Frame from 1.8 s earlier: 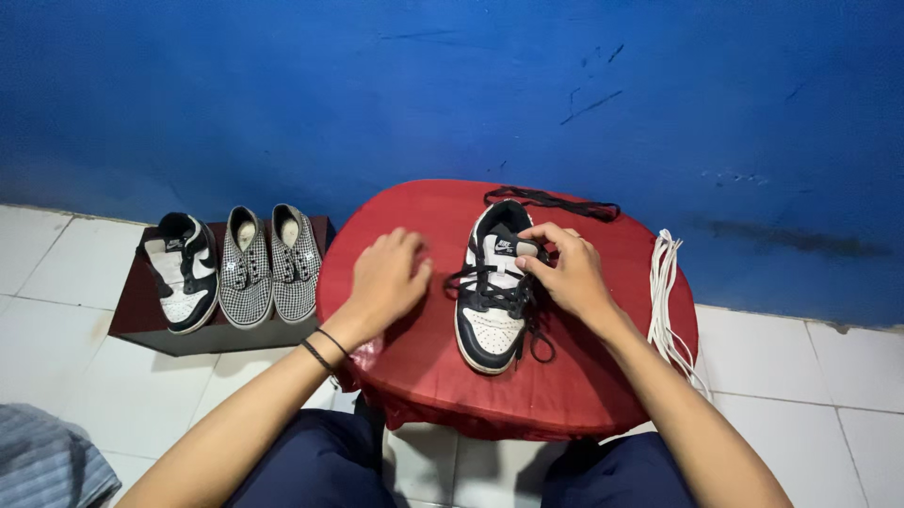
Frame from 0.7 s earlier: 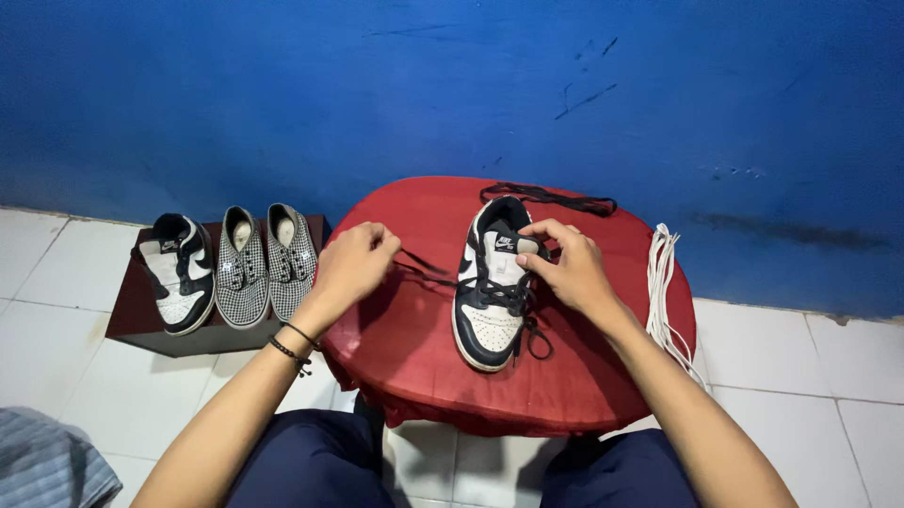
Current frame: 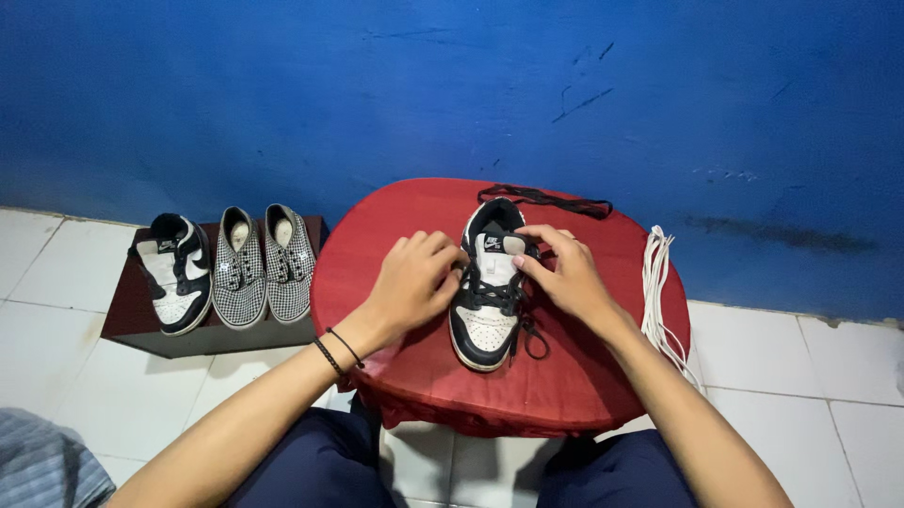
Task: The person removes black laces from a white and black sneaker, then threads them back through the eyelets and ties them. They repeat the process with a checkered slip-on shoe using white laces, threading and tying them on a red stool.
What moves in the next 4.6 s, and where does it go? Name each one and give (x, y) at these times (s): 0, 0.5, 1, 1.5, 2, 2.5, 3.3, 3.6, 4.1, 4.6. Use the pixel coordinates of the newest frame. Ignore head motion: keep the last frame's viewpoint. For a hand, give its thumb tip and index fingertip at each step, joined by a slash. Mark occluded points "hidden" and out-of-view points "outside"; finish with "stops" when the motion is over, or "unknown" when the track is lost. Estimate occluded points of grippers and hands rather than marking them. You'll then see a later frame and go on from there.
black shoelace: (492, 292) (489, 294) (480, 294) (477, 292) (498, 297) (472, 290) (514, 293) (506, 297) (476, 294) (517, 301)
left hand: (456, 275)/(460, 262) (423, 229)/(406, 200) (458, 274)/(474, 260) stops
right hand: (515, 260)/(519, 229) (516, 263)/(518, 230) (494, 280)/(495, 267) (490, 280)/(494, 272) (537, 321)/(539, 314) (480, 290)/(482, 275) (584, 275)/(600, 281) (529, 272)/(528, 256) (486, 282)/(490, 275) (573, 246)/(579, 248)

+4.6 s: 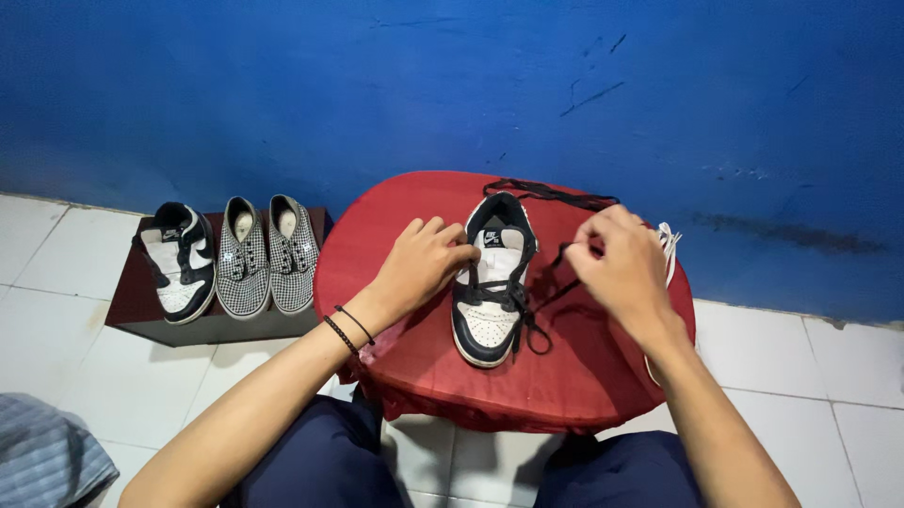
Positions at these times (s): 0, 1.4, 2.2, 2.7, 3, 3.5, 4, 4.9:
black shoelace: (520, 296) (521, 307) (516, 301) (518, 301) (509, 290) (483, 283) (519, 294) (469, 293)
left hand: (464, 265)/(475, 257) (505, 282)/(502, 275) (492, 283)/(493, 261) (501, 288)/(505, 278) (472, 263)/(471, 255) (410, 246)/(398, 229) (505, 283)/(504, 275) (399, 226)/(394, 216)
right hand: (578, 241)/(584, 243) (525, 279)/(519, 267) stops

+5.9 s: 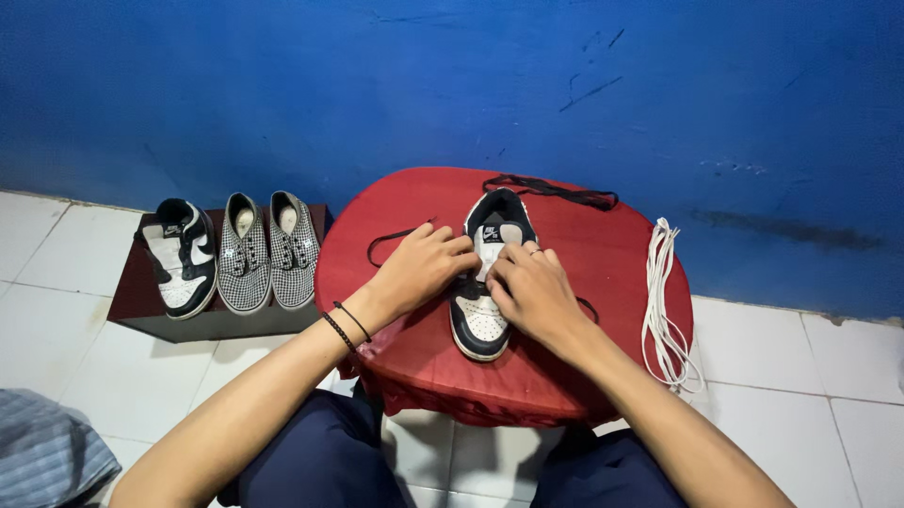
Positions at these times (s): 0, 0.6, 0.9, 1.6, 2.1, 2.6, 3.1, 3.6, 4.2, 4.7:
black shoelace: (473, 288) (479, 290) (470, 286) (476, 288) (510, 297) (506, 293) (470, 284) (499, 291) (470, 285) (506, 293)
right hand: (491, 285)/(495, 280) (508, 307)/(502, 293) (482, 285)/(487, 277) (495, 284)/(492, 278) (564, 332)/(563, 333) (540, 270)/(521, 258) (483, 287)/(483, 274) (509, 267)/(507, 266) (481, 283)/(483, 275) (524, 285)/(526, 288)

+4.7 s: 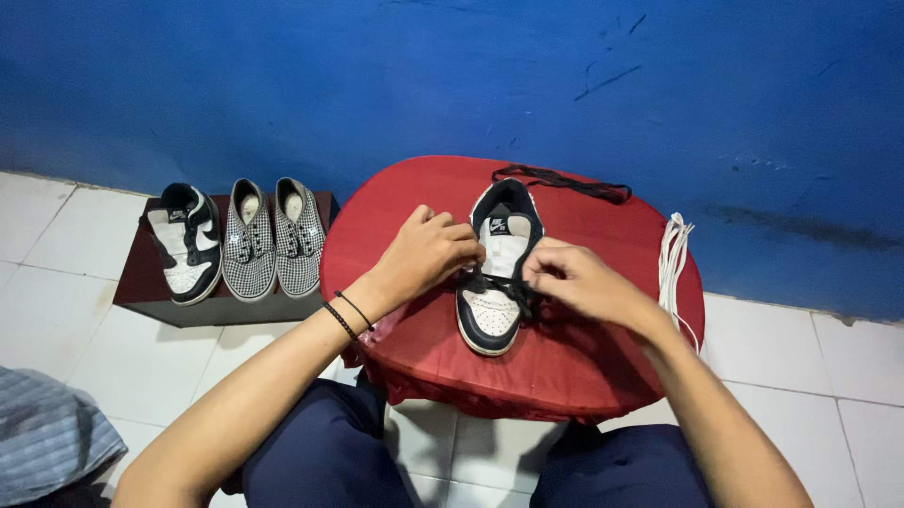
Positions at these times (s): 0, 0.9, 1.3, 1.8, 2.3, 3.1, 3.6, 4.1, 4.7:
black shoelace: (514, 289) (538, 278) (539, 273) (504, 280) (487, 282) (529, 291) stops
left hand: (472, 263)/(478, 257) (476, 264)/(484, 256) (475, 265)/(483, 262) (475, 266)/(483, 259) (477, 267)/(487, 259) (478, 270)/(482, 267) (500, 278)/(496, 267) (512, 287)/(510, 273) (500, 290)/(499, 280)
right hand: (533, 282)/(535, 284) (616, 243)/(614, 256) (627, 214)/(608, 216) (544, 261)/(534, 240) (498, 273)/(504, 266) (556, 237)/(553, 234) (579, 259)/(580, 226) (537, 281)/(526, 262) (539, 275)/(534, 265)

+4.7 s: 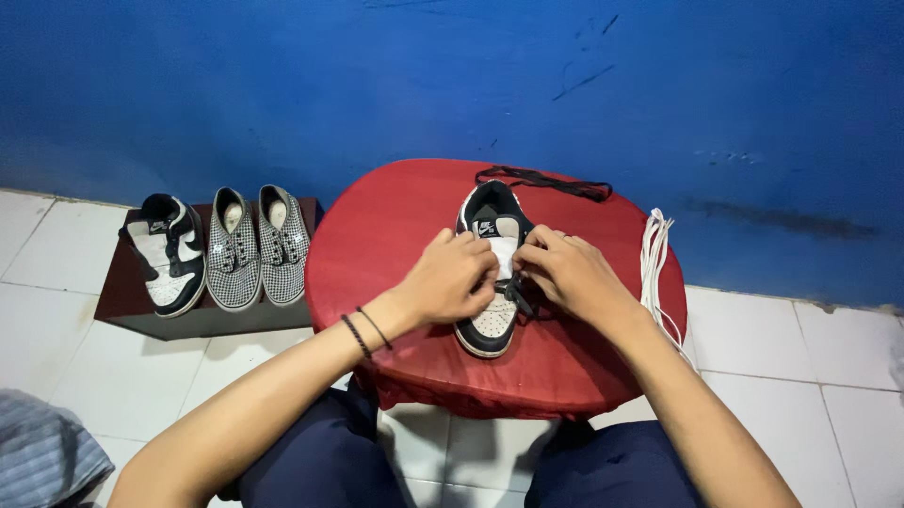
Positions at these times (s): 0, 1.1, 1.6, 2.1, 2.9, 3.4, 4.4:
black shoelace: (514, 294) (518, 288) (483, 281) (518, 287) (521, 289) (484, 272) (480, 286)
left hand: (489, 287)/(487, 278) (497, 275)/(495, 269) (413, 260)/(394, 256) (496, 281)/(503, 265) (510, 276)/(510, 267) (415, 262)/(411, 235) (466, 277)/(488, 265)
right hand: (526, 272)/(520, 262) (524, 272)/(521, 260) (524, 273)/(520, 262) (525, 272)/(522, 260) (527, 273)/(524, 260) (527, 272)/(524, 261) (495, 295)/(497, 284)

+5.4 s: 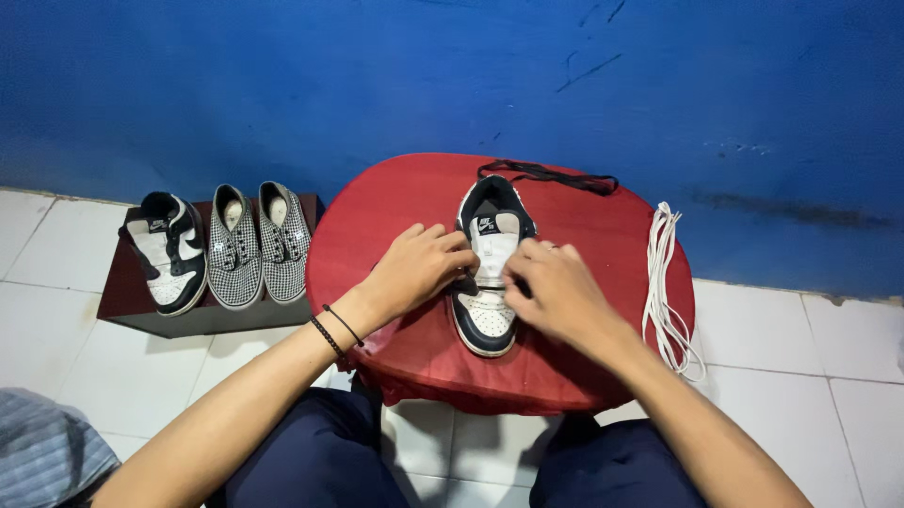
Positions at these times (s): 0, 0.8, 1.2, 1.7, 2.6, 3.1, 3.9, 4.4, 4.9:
black shoelace: (490, 288) (471, 282) (489, 283) (499, 293) (511, 285) (485, 280) (525, 288) (529, 295) (531, 325)
right hand: (508, 295)/(513, 284) (484, 295)/(481, 279) (501, 285)/(505, 278) (516, 279)/(508, 254) (552, 253)/(558, 248) (500, 284)/(495, 266) (572, 236)/(577, 234) (563, 260)/(561, 263) (538, 311)/(544, 305)

